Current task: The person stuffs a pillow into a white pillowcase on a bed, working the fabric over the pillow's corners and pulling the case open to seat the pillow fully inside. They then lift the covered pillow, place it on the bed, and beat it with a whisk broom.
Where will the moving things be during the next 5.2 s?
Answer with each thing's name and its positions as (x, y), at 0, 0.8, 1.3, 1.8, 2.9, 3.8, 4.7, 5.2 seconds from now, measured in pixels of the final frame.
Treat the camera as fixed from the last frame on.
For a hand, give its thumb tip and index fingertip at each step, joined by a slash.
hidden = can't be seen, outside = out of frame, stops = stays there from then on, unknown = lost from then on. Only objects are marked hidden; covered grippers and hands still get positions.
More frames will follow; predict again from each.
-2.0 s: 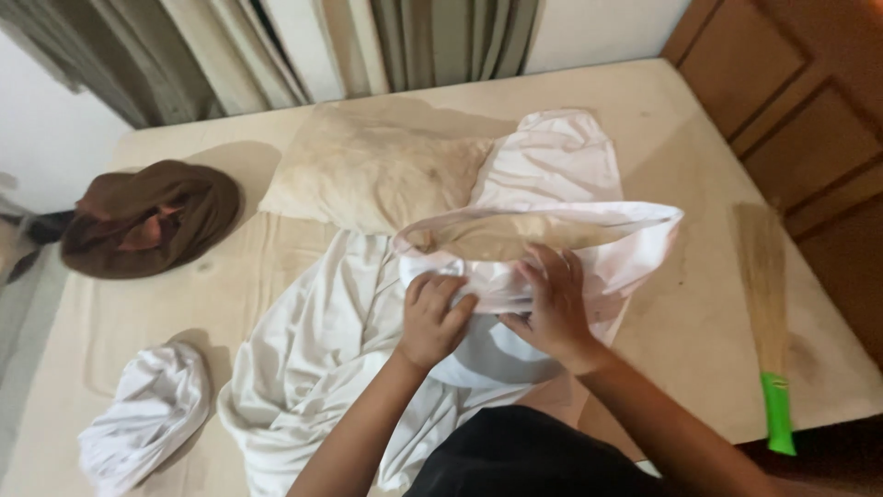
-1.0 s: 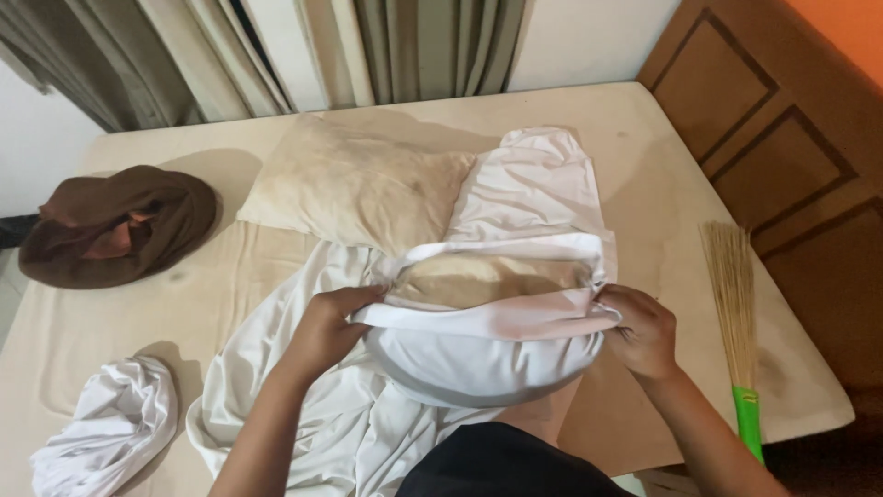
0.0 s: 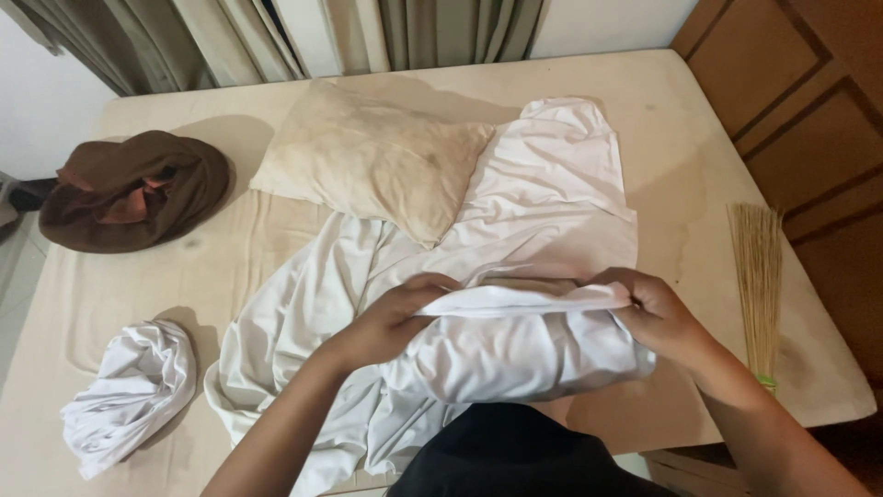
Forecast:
pillow in white pillowcase: (513, 342) (472, 360) (442, 356) (445, 346) (441, 336) (448, 344) (459, 349) (458, 348)
left hand: (430, 321)/(453, 305) (407, 330)/(398, 335) (539, 325)/(533, 297) (498, 266)/(496, 258) (527, 277)/(511, 265) (534, 257)/(545, 268) (543, 264)/(540, 272) (542, 264)/(542, 270)
right hand: (609, 301)/(592, 290) (565, 314)/(550, 315) (502, 260)/(488, 253) (503, 248)/(491, 240) (553, 253)/(547, 261) (559, 275)/(555, 269) (607, 273)/(606, 272) (603, 277)/(610, 280)

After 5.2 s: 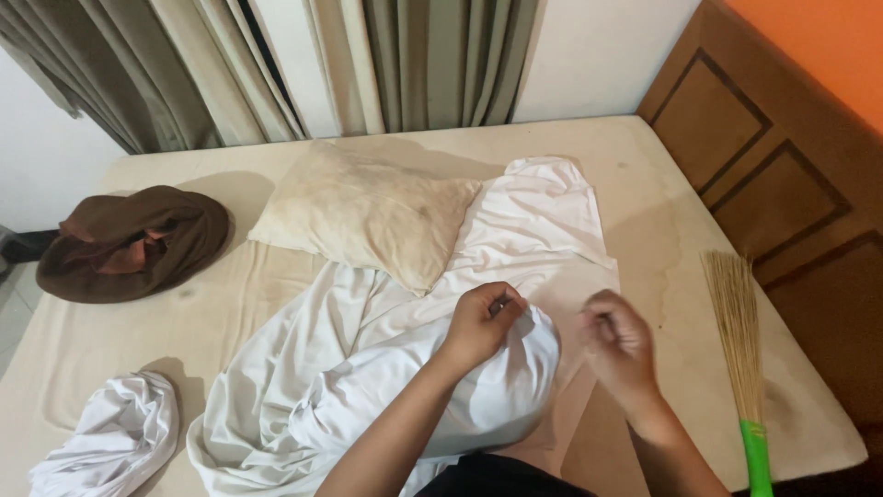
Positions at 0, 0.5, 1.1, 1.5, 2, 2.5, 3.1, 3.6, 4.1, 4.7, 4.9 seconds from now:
pillow in white pillowcase: (444, 389) (452, 396) (452, 392) (501, 346) (502, 340) (506, 343) (513, 339) (535, 356) (524, 346) (516, 346) (517, 347)
left hand: (523, 306)/(524, 312) (526, 301)/(525, 309) (531, 306)/(529, 313) (423, 308)/(412, 287) (397, 309)/(384, 286) (390, 293)/(388, 292) (431, 292)/(435, 297) (472, 302)/(475, 307) (472, 287)/(470, 295) (468, 310)/(465, 302) (465, 305)/(465, 300)
right hand: (579, 317)/(585, 320) (544, 321)/(562, 315) (555, 319)/(557, 323) (643, 276)/(642, 279) (667, 268)/(666, 273) (677, 282)/(672, 288) (631, 256)/(650, 254) (487, 322)/(503, 319) (500, 311)/(496, 307) (487, 305)/(489, 314) (488, 307)/(489, 316)

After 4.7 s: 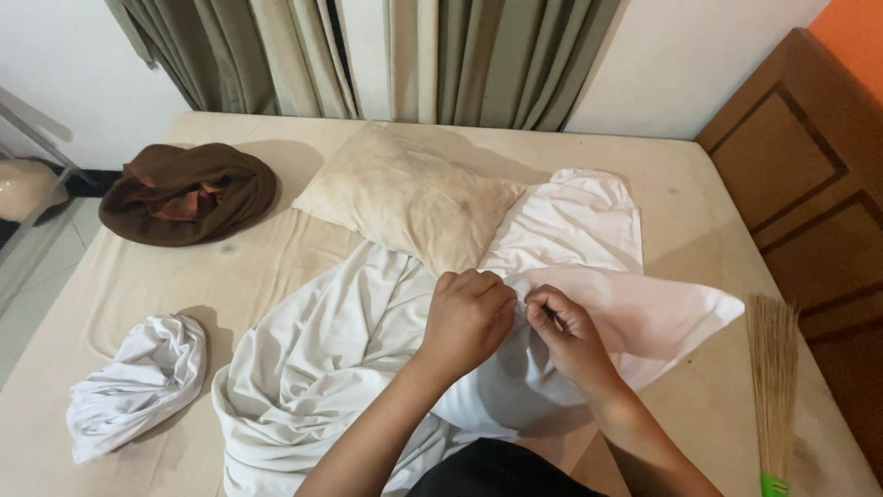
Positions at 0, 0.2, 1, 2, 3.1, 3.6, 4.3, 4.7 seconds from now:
pillow in white pillowcase: (555, 352) (555, 353) (553, 351) (553, 352) (555, 355) (532, 346) (504, 326) (508, 353)
left hand: (512, 308)/(510, 300) (510, 303)/(511, 299) (506, 314)/(508, 292) (513, 311)/(516, 312) (513, 310)/(508, 301) (438, 294)/(433, 286) (352, 277)/(355, 278) (415, 301)/(416, 304)
right hand: (529, 307)/(528, 317) (529, 309)/(528, 319) (532, 304)/(530, 315) (515, 312)/(520, 316) (522, 307)/(526, 311) (592, 303)/(607, 279) (707, 260)/(695, 269) (509, 355)/(521, 299)

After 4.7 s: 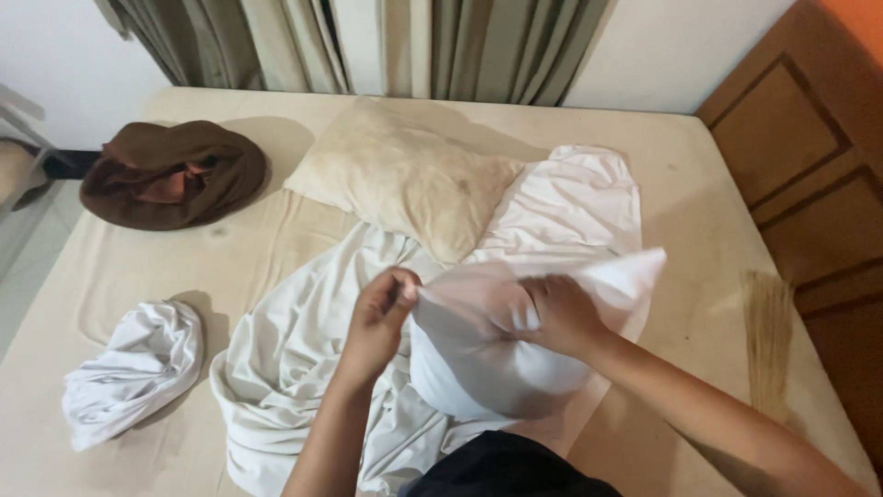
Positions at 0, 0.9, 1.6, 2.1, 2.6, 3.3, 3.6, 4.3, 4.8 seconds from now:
pillow in white pillowcase: (510, 338) (433, 319) (425, 327) (457, 295) (510, 318) (466, 321) (491, 337) (641, 362) outside
left hand: (415, 288)/(416, 291) (308, 295)/(298, 295) (344, 359)/(306, 365) (380, 303)/(389, 314) (383, 277)/(365, 268) (270, 241)/(300, 252) (355, 264)/(369, 269) (428, 305)/(426, 298) (606, 368)/(629, 390)
right hand: (511, 339)/(522, 283) (584, 279)/(600, 275) (485, 343)/(493, 315) (500, 228)/(501, 206) (629, 246)/(616, 256) (683, 271)/(675, 275) (585, 283)/(625, 232) (713, 403)/(713, 394) outside

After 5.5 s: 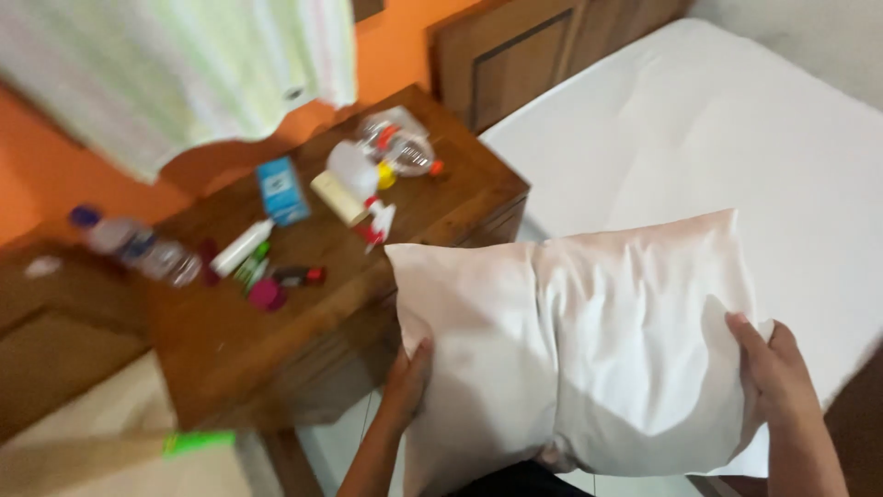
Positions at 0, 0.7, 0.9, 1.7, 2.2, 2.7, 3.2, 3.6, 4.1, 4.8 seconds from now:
pillow in white pillowcase: (573, 352) (698, 258) (732, 234) (669, 176) (644, 144) (681, 111) (734, 85) (734, 85) hidden hidden
left hand: (424, 336)/(430, 334) (580, 213)/(559, 196) (619, 213)/(595, 210) (616, 197)/(601, 198) (595, 181)/(571, 189) (602, 191)/(600, 197) (652, 133)/(644, 130) (577, 142)/(563, 128) (401, 379)/(368, 374) outside
right hand: (736, 318)/(752, 333) (881, 272)/outside outside (760, 110)/(791, 106) (667, 177)/(703, 176) (697, 153)/(679, 174) (661, 168)/(674, 157) (576, 123)/(570, 105) (440, 272)/(419, 257) outside

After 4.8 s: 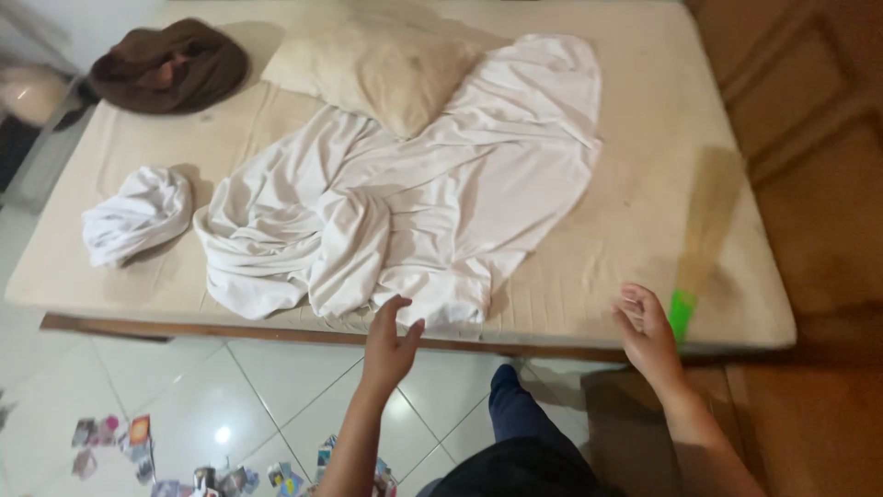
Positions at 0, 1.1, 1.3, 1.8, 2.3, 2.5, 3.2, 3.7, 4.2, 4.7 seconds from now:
off-white crumpled sheet: (290, 228) (297, 231) (299, 232) (366, 135) (498, 126) (486, 141) (452, 226) (423, 326) (432, 400) (404, 481)
left hand: (419, 321)/(407, 301) (358, 257)/(324, 243) (371, 252)/(352, 243) (501, 145)/(504, 131) (522, 190)/(513, 180) (529, 153)/(521, 166) (416, 172)/(421, 189) (408, 335)/(410, 315) (221, 347)/(239, 342) outside/(560, 488)
right hand: (611, 310)/(623, 290) (552, 197)/(558, 188) (541, 201)/(545, 193) (502, 199)/(484, 203) (630, 88)/(601, 87) (675, 81)/(670, 66) (594, 190)/(580, 187) (581, 303)/(554, 284) outside/(810, 305) outside/(544, 464)

